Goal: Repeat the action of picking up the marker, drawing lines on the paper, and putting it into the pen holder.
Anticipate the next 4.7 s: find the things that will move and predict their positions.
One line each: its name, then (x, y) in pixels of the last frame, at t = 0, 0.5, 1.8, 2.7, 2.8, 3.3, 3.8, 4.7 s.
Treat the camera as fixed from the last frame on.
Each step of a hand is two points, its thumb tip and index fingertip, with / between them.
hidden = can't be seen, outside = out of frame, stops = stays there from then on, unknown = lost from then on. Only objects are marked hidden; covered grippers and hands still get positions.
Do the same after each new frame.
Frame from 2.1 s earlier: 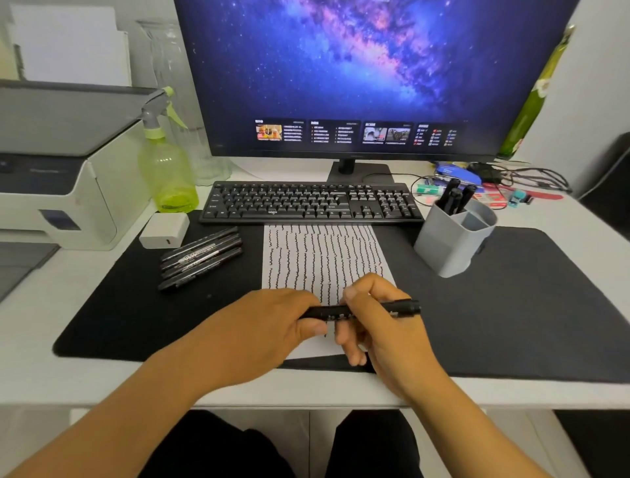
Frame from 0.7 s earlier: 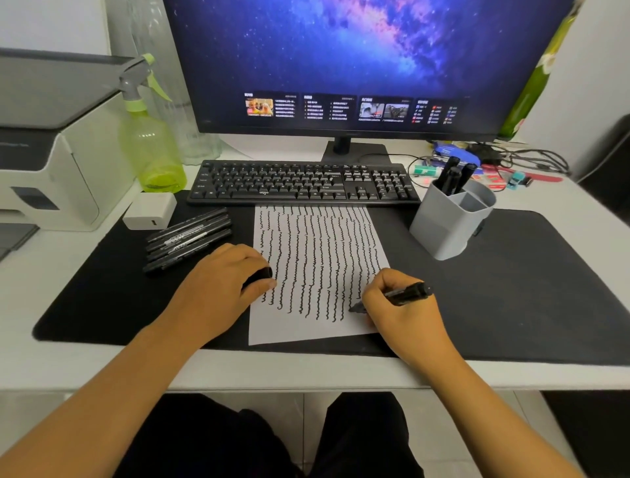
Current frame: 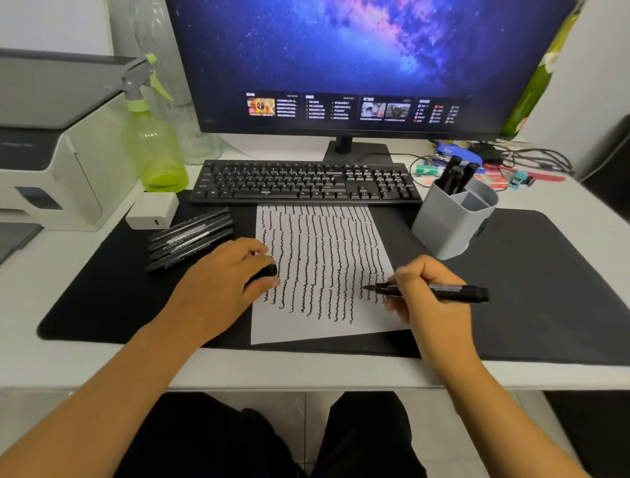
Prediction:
black marker: (427, 291) (379, 300) (477, 133) (456, 141) (453, 142) (462, 154) (461, 167) (463, 165)
left hand: (279, 279)/(272, 261) (326, 311)/(323, 287) (197, 253)/(182, 230) stops
right hand: (398, 269)/(394, 288) (348, 279)/(349, 293) (459, 118)/(485, 134) (448, 133)/(459, 126) (443, 138)/(451, 125) (447, 157)/(464, 146) (447, 150)/(456, 146) (454, 160)/(453, 152)

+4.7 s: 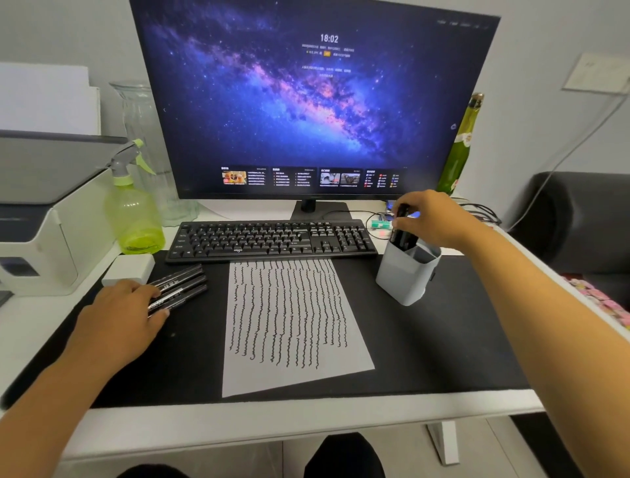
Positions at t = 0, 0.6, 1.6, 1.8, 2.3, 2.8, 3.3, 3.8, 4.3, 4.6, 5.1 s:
black marker: (177, 301) (177, 301) (188, 302) (207, 296) (255, 319) (311, 343) (365, 320) (359, 338) (359, 342) (359, 346) (393, 328)
left hand: (168, 313)/(156, 291) (168, 311)/(156, 290) (181, 310)/(179, 295) (202, 303)/(210, 297) (243, 311)/(247, 293) (278, 359)/(270, 374) (239, 325)/(238, 310) (238, 332)/(236, 313) (237, 332)/(235, 313) (237, 331)/(235, 313) (246, 326)/(244, 305)
right hand: (393, 221)/(392, 214) (386, 242)/(396, 234) (329, 329)/(319, 325) (320, 328)/(307, 324) (285, 332)/(275, 353) (308, 323)/(307, 342) (345, 306)/(339, 320) (343, 327)/(337, 338) (342, 332)/(340, 349) (340, 334)/(337, 354) (378, 313)/(367, 325)

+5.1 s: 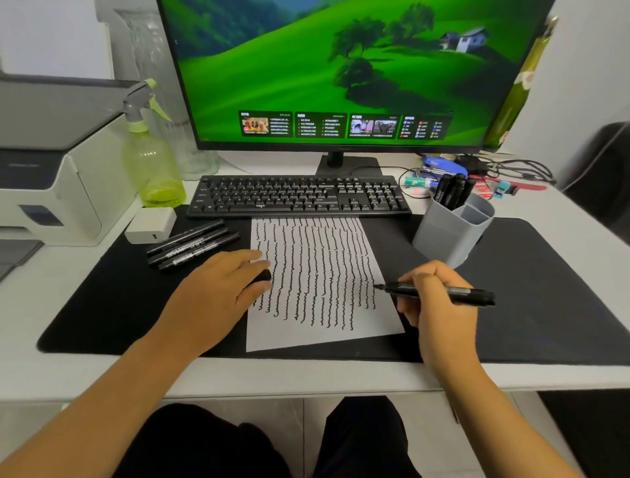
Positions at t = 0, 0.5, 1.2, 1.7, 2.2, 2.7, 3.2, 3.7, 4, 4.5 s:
black marker: (435, 293) (364, 296) (433, 263) (492, 194) (472, 209) (481, 211) stops
black marker: (199, 251) (199, 251) (199, 251) (199, 251) (199, 251) (210, 250) (310, 271) (312, 282) (311, 306) (312, 340)
left hand: (270, 283)/(268, 262) (318, 312)/(319, 286) (302, 306)/(316, 279) (176, 279)/(167, 256) (184, 268)/(178, 245) (207, 264)/(202, 249) (293, 292)/(300, 276) (307, 302)/(312, 267) (301, 289)/(323, 266) (273, 366)/(285, 343)
right hand: (416, 275)/(403, 288) (348, 280)/(337, 292) (399, 249)/(408, 259) (494, 175)/(499, 197) (445, 211)/(472, 220) (467, 225)/(486, 206) (308, 254)/(301, 277) (306, 274)/(309, 293) (309, 300)/(297, 323) (328, 334)/(333, 351)

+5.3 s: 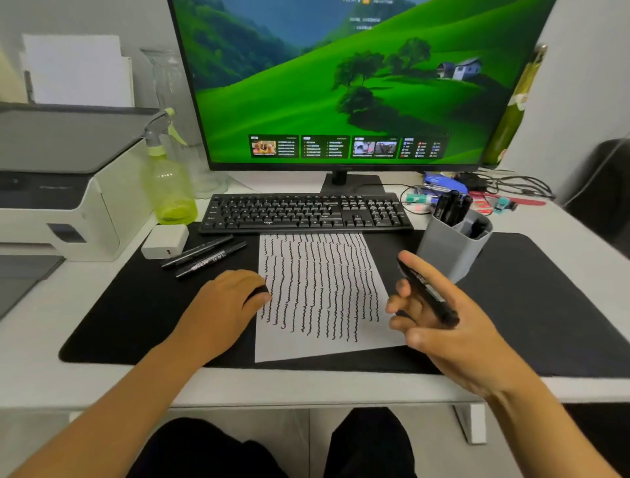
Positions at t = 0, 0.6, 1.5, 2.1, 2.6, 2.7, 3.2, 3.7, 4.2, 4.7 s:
black marker: (427, 292) (404, 308) (402, 321) (435, 311) (375, 323) (377, 323) (382, 352) (515, 170) (472, 217) (484, 226)
black marker: (211, 259) (211, 259) (211, 259) (211, 259) (211, 259) (211, 259) (211, 259) (211, 259) (217, 257) (276, 251)
left hand: (267, 293)/(264, 282) (271, 301)/(264, 284) (271, 301)/(263, 285) (285, 302)/(282, 286) (334, 338)/(332, 319) (335, 336)/(334, 324) (345, 361)/(346, 386) (191, 272)/(178, 254) (203, 276)/(195, 267) (259, 276)/(265, 270)
right hand: (399, 339)/(396, 259) (380, 294)/(373, 302) (377, 313)/(375, 331) (412, 291)/(400, 305) (352, 304)/(348, 322) (349, 307)/(354, 330) (327, 350)/(342, 364) (511, 153)/(514, 178) (464, 197)/(479, 222) (384, 258)/(377, 259)

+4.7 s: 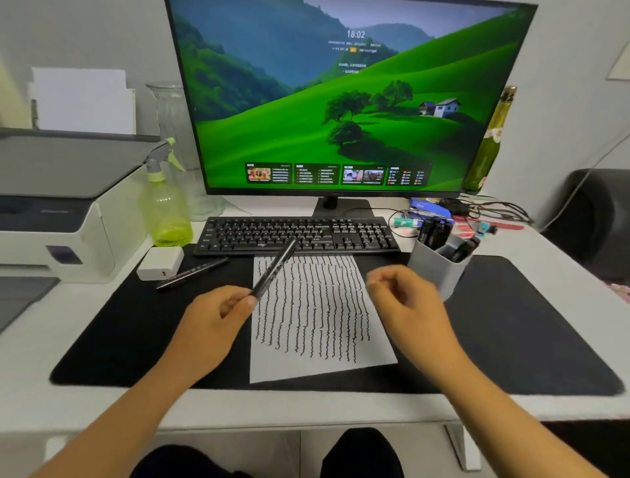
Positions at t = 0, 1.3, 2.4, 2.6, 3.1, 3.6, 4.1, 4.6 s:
black marker: (270, 274) (345, 355) (396, 335) (397, 339) (398, 343) (403, 339) (358, 344) (371, 353)
left hand: (253, 298)/(258, 292) (305, 381)/(299, 371) (273, 326)/(263, 312) (273, 326)/(263, 312) (272, 326)/(264, 311) (296, 334)/(288, 315) (324, 357)/(323, 335) (328, 347)/(340, 337)
right hand: (371, 281)/(365, 282) (339, 332)/(340, 353) (379, 324)/(378, 339) (379, 326)/(378, 343) (380, 333)/(381, 353) (385, 321)/(374, 335) (344, 324)/(337, 338) (341, 332)/(356, 354)

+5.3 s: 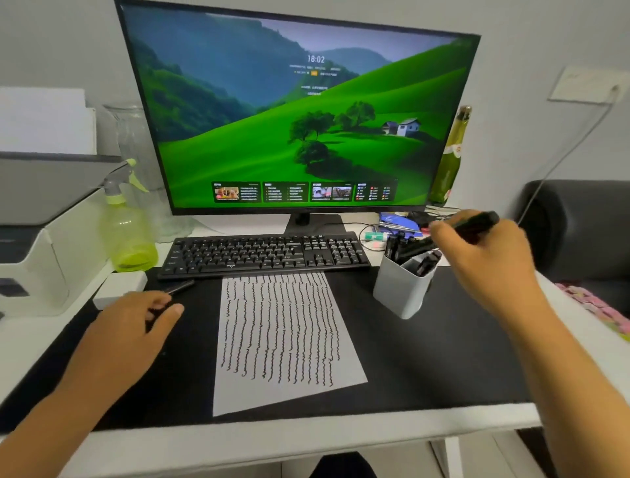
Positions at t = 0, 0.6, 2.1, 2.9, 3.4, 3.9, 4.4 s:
black marker: (448, 235) (430, 237) (421, 265) stops
black marker: (169, 292) (169, 292) (224, 313) (267, 336) (302, 353) (391, 329) (374, 357)
left hand: (178, 306)/(169, 296) (165, 326)/(146, 306) (230, 309)/(237, 313) (249, 338)/(259, 322) (262, 362)/(254, 377) (216, 341)/(216, 342) (234, 362)/(229, 343)
right hand: (436, 224)/(442, 251) (413, 231)/(432, 245) (285, 354)/(279, 341) (312, 336)/(294, 335) (290, 333)/(286, 355) (372, 313)/(365, 321) (357, 345)/(352, 359)

